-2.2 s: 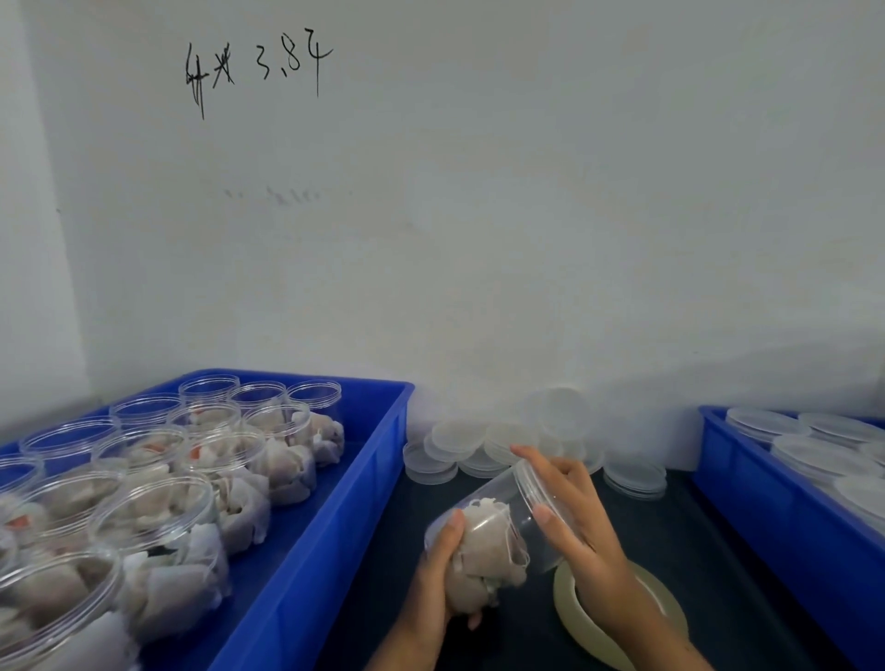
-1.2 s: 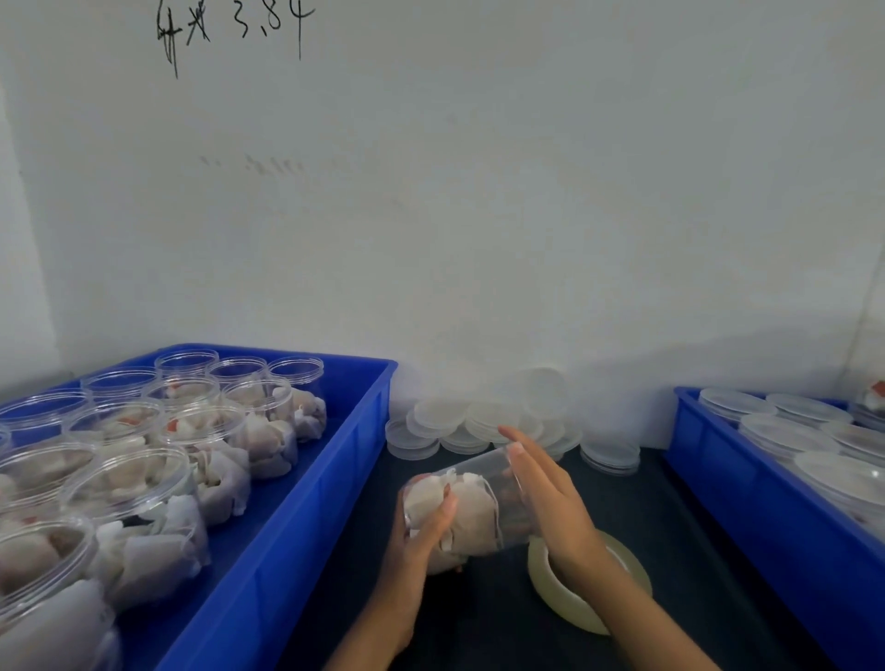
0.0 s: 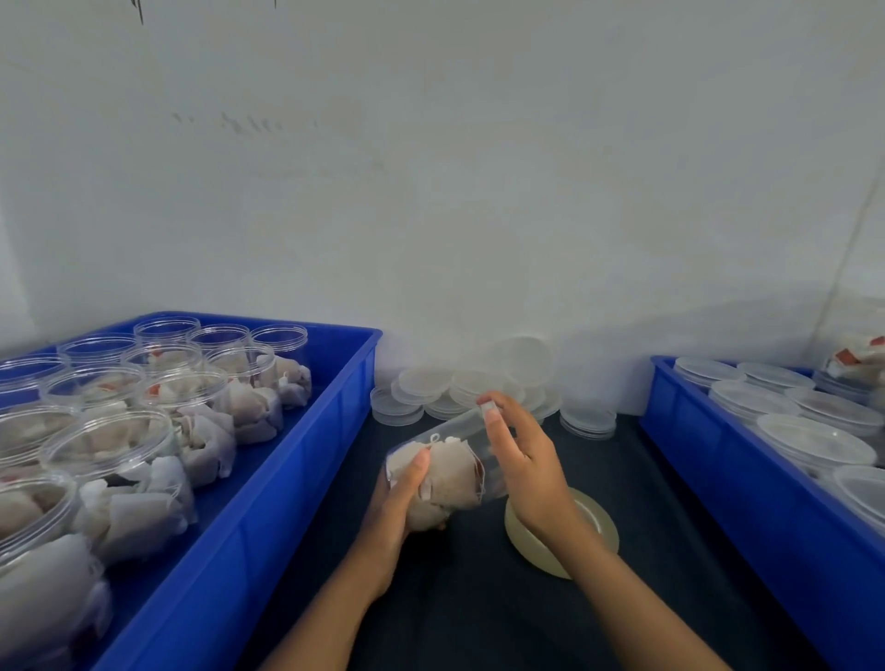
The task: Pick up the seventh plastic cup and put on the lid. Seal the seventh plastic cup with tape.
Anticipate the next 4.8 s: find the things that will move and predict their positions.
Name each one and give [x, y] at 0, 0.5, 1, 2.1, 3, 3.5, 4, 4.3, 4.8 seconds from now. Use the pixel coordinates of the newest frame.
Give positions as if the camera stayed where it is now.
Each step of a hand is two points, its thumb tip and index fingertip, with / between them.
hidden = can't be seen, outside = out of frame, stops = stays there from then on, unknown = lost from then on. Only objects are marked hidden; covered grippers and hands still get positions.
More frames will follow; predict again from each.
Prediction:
clear plastic cup filled with white sachets: [447, 465] [461, 475] [470, 495] stops
translucent round plastic lid: [499, 440] [467, 426] [472, 436] stops
roll of clear yellowish tape: [561, 531] [561, 531] [561, 525] [594, 524] [577, 540] stops
left hand: [437, 452]/[434, 443] [493, 524]/[436, 456] [504, 543]/[450, 460] [545, 544]/[530, 466] [531, 533]/[534, 536] [522, 529]/[530, 538] [521, 529]/[530, 538] [519, 524]/[537, 542] [516, 532]/[532, 542]
right hand: [487, 406]/[474, 402] [519, 448]/[514, 421] [554, 566]/[559, 553] [630, 485]/[630, 547] [538, 572]/[543, 563] [528, 569]/[536, 550] [530, 570]/[537, 554] [529, 569]/[534, 557] [535, 556]/[550, 559]

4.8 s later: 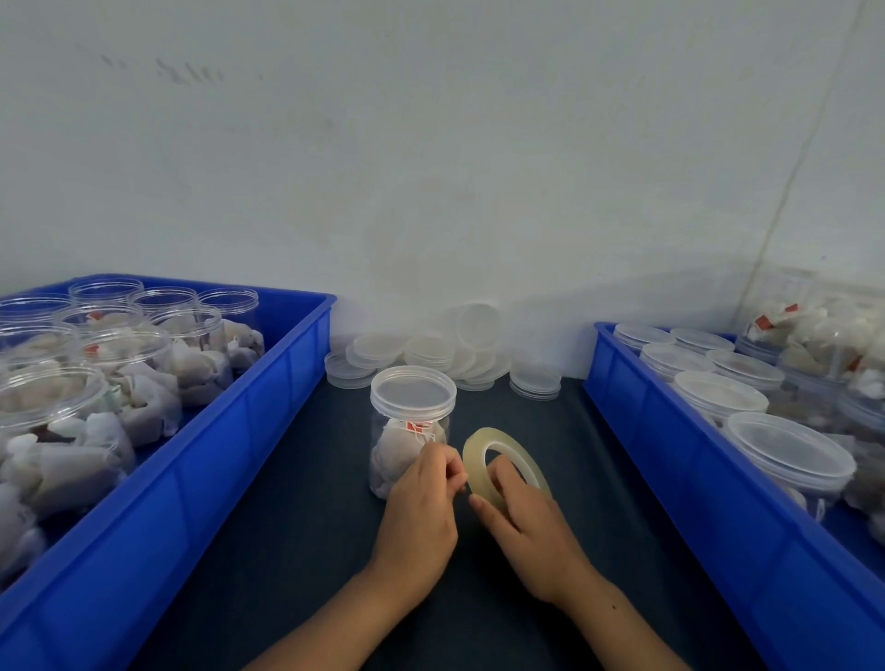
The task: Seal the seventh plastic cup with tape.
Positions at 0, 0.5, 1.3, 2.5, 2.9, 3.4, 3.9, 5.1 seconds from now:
clear plastic cup filled with white sachets: [408, 440] [408, 440] [421, 436] [451, 481] [448, 484] stops
translucent round plastic lid: [413, 390] [413, 390] [414, 389] [446, 406] [442, 407] stops
roll of clear yellowish tape: [506, 476] [511, 477] [540, 470] [504, 414] [498, 412] [501, 420] [513, 452] [507, 448]
left hand: [450, 477]/[462, 483] [466, 472]/[470, 461] [446, 442]/[422, 414] [465, 442]/[439, 374] [463, 425]/[442, 394] [449, 412]/[439, 397] [431, 406]/[436, 404] [426, 400]/[430, 413]
right hand: [465, 497]/[479, 499] [480, 488]/[481, 440] [490, 468]/[486, 489] [469, 397]/[480, 437] [463, 401]/[463, 435] [462, 400]/[469, 442] [464, 400]/[469, 438] [456, 403]/[469, 440]

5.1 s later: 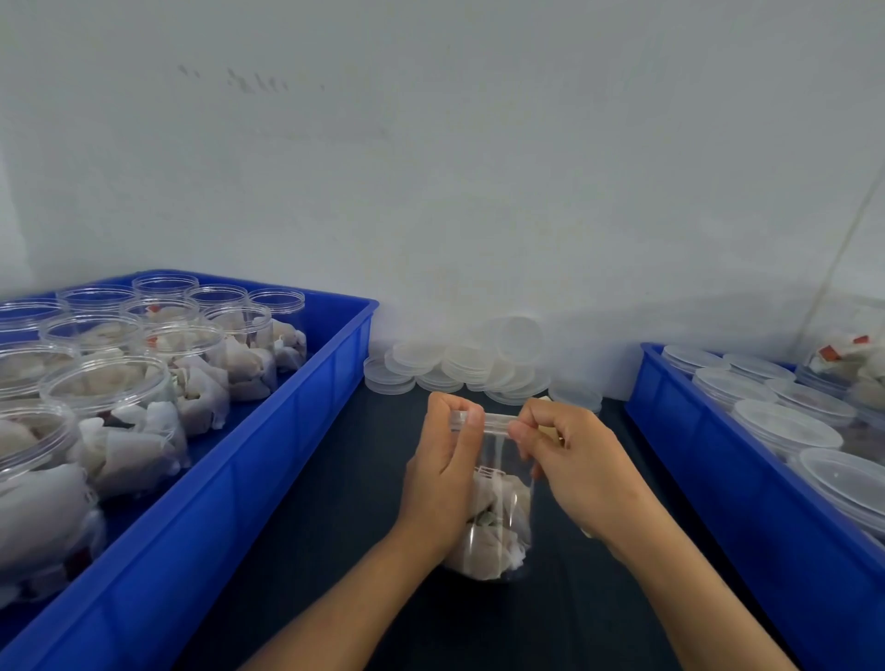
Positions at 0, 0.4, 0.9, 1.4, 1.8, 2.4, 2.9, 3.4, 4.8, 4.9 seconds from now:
clear plastic cup filled with white sachets: [492, 502] [492, 501] [491, 501] [499, 499] [498, 499] [493, 496] [473, 495] [456, 490] stops
translucent round plastic lid: [489, 423] [491, 423] [486, 421] [497, 421] [496, 422] [490, 420] [474, 421] [465, 416] stops
roll of clear yellowish tape: [564, 468] [564, 466] [550, 438] [631, 465] [620, 459] [604, 450] [555, 436] hidden hidden hidden
left hand: [482, 411]/[481, 425] [488, 413]/[485, 425] [502, 421]/[484, 420] [517, 424]/[493, 420] [511, 420]/[489, 419] [501, 419]/[483, 405] [522, 432]/[472, 417] [489, 438]/[465, 413] [508, 424]/[463, 424] [511, 423]/[463, 424]
right hand: [510, 417]/[524, 457] [509, 419]/[520, 459] [507, 414]/[515, 447] [537, 438]/[539, 413] [554, 432]/[520, 357] [533, 449]/[517, 391] [513, 421]/[516, 371] [527, 422]/[523, 388] [513, 427]/[494, 380] [507, 418]/[508, 393]

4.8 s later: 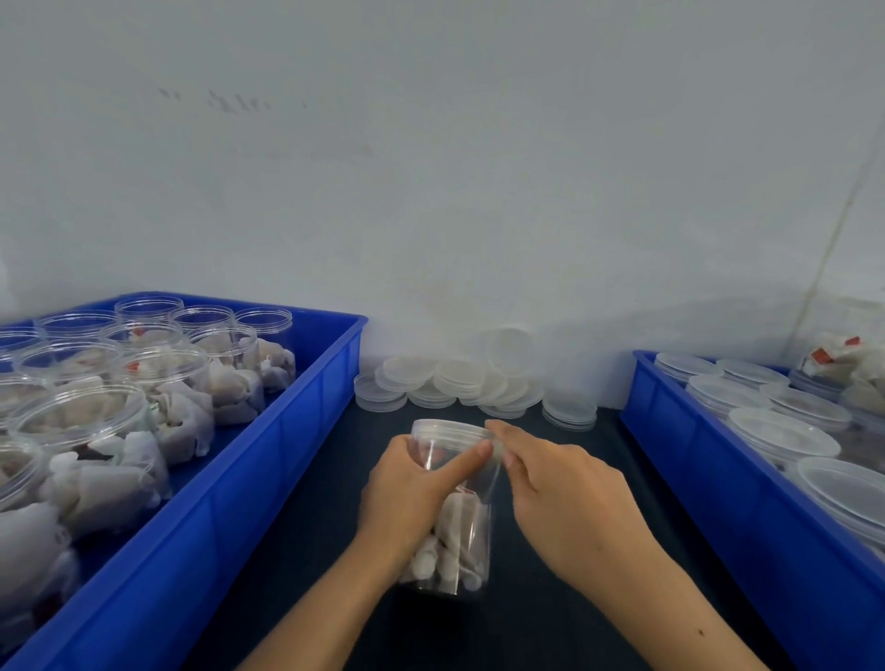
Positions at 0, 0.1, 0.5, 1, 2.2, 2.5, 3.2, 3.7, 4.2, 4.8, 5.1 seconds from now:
clear plastic cup filled with white sachets: [454, 513] [451, 514] [449, 517] [451, 523] [440, 515] [441, 520] [461, 515] [436, 514] [440, 523] [454, 515] [441, 516]
roll of clear yellowish tape: hidden hidden [539, 471] hidden [534, 481] [532, 483] [522, 476] [514, 472] hidden hidden hidden
left hand: [497, 446]/[453, 445] [499, 445]/[453, 445] [475, 462]/[467, 454] [470, 461]/[468, 455] [475, 453]/[442, 435] [467, 459]/[452, 448] [501, 448]/[453, 430] [466, 453]/[444, 436] [463, 461]/[456, 438] [475, 432]/[447, 407] [484, 455]/[458, 437]
right hand: [503, 447]/[482, 399] [496, 440]/[497, 411] [509, 440]/[503, 409] [504, 440]/[485, 404] [501, 445]/[499, 419] [503, 448]/[487, 414] [501, 439]/[491, 417] [500, 447]/[499, 406] [500, 447]/[483, 409] stops

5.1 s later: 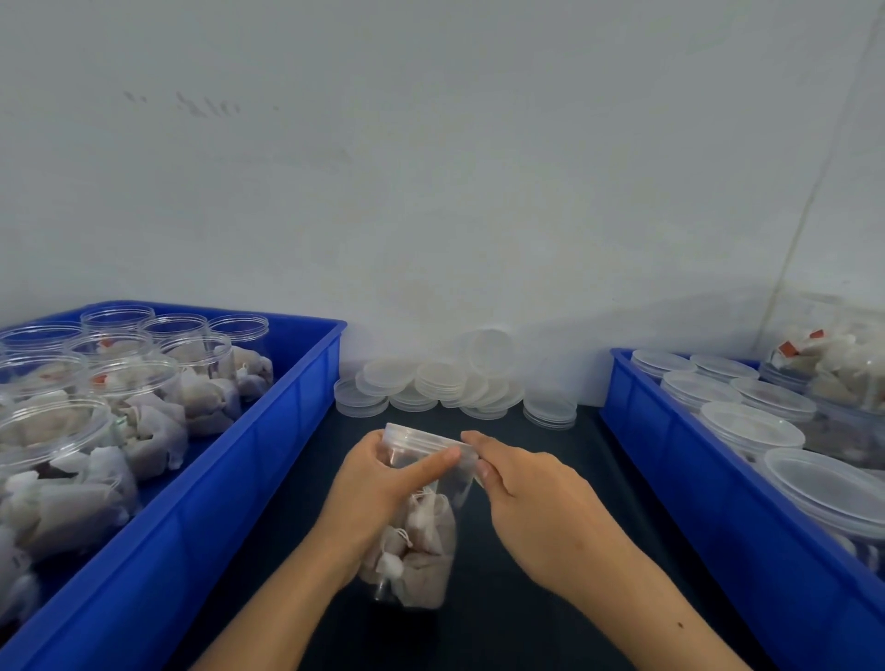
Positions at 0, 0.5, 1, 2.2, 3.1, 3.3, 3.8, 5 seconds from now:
clear plastic cup filled with white sachets: [418, 522] [411, 526] [420, 532] [409, 532] [400, 514] [395, 514] [402, 522] [414, 518]
translucent round plastic lid: [430, 445] [423, 446] [437, 451] [420, 449] [409, 438] [402, 439] [411, 444] [427, 441]
roll of clear yellowish tape: hidden [499, 474] [519, 505] hidden hidden [484, 480] hidden hidden
left hand: [459, 458]/[435, 440] [427, 460]/[431, 448] [447, 457]/[424, 440] [435, 492]/[428, 435] [444, 456]/[407, 419] [420, 461]/[404, 418] [422, 483]/[416, 429] [467, 480]/[412, 402]
right hand: [477, 451]/[456, 416] [470, 458]/[460, 418] [471, 466]/[456, 433] [462, 461]/[458, 431] [445, 457]/[448, 407] [444, 458]/[471, 405] [458, 457]/[452, 437] [460, 459]/[460, 429]

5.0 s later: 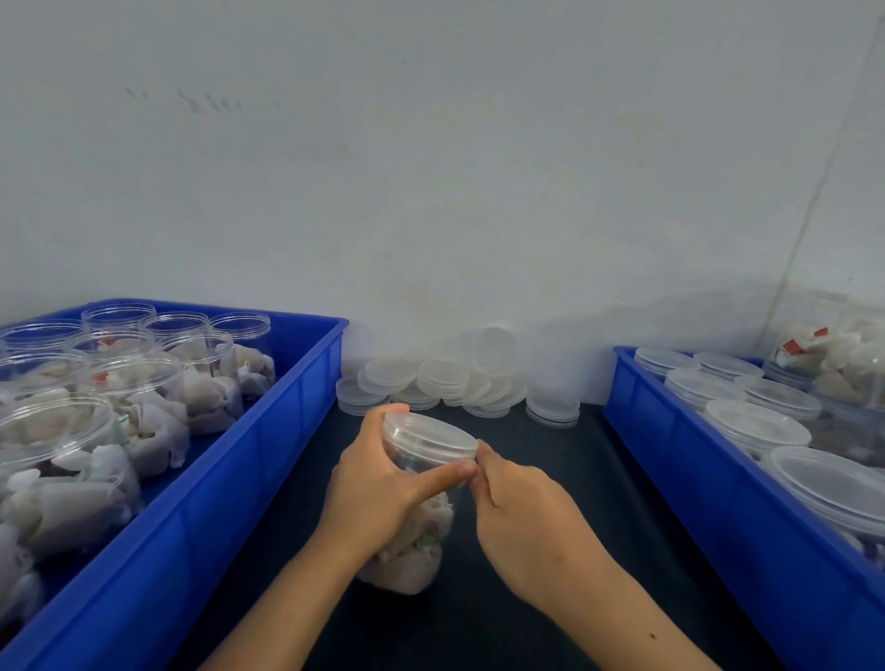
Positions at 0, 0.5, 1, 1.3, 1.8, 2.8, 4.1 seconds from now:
clear plastic cup filled with white sachets: [419, 516] [411, 517] [404, 514] [402, 511] [401, 511] [429, 530] [421, 520]
translucent round plastic lid: [431, 439] [427, 440] [429, 440] [435, 434] [435, 438] [466, 453] [448, 445]
roll of clear yellowish tape: hidden [496, 464] [488, 478] [488, 463] [486, 462] hidden [532, 503]
left hand: [472, 479]/[415, 400] [466, 479]/[419, 408] [458, 474]/[424, 389] [457, 452]/[436, 414] [486, 469]/[436, 420] [508, 475]/[485, 428] [485, 477]/[476, 433]
right hand: [465, 457]/[464, 428] [473, 457]/[486, 473] [481, 473]/[495, 505] [496, 481]/[489, 489] [474, 458]/[496, 496] [505, 472]/[504, 492] [484, 489]/[496, 488]

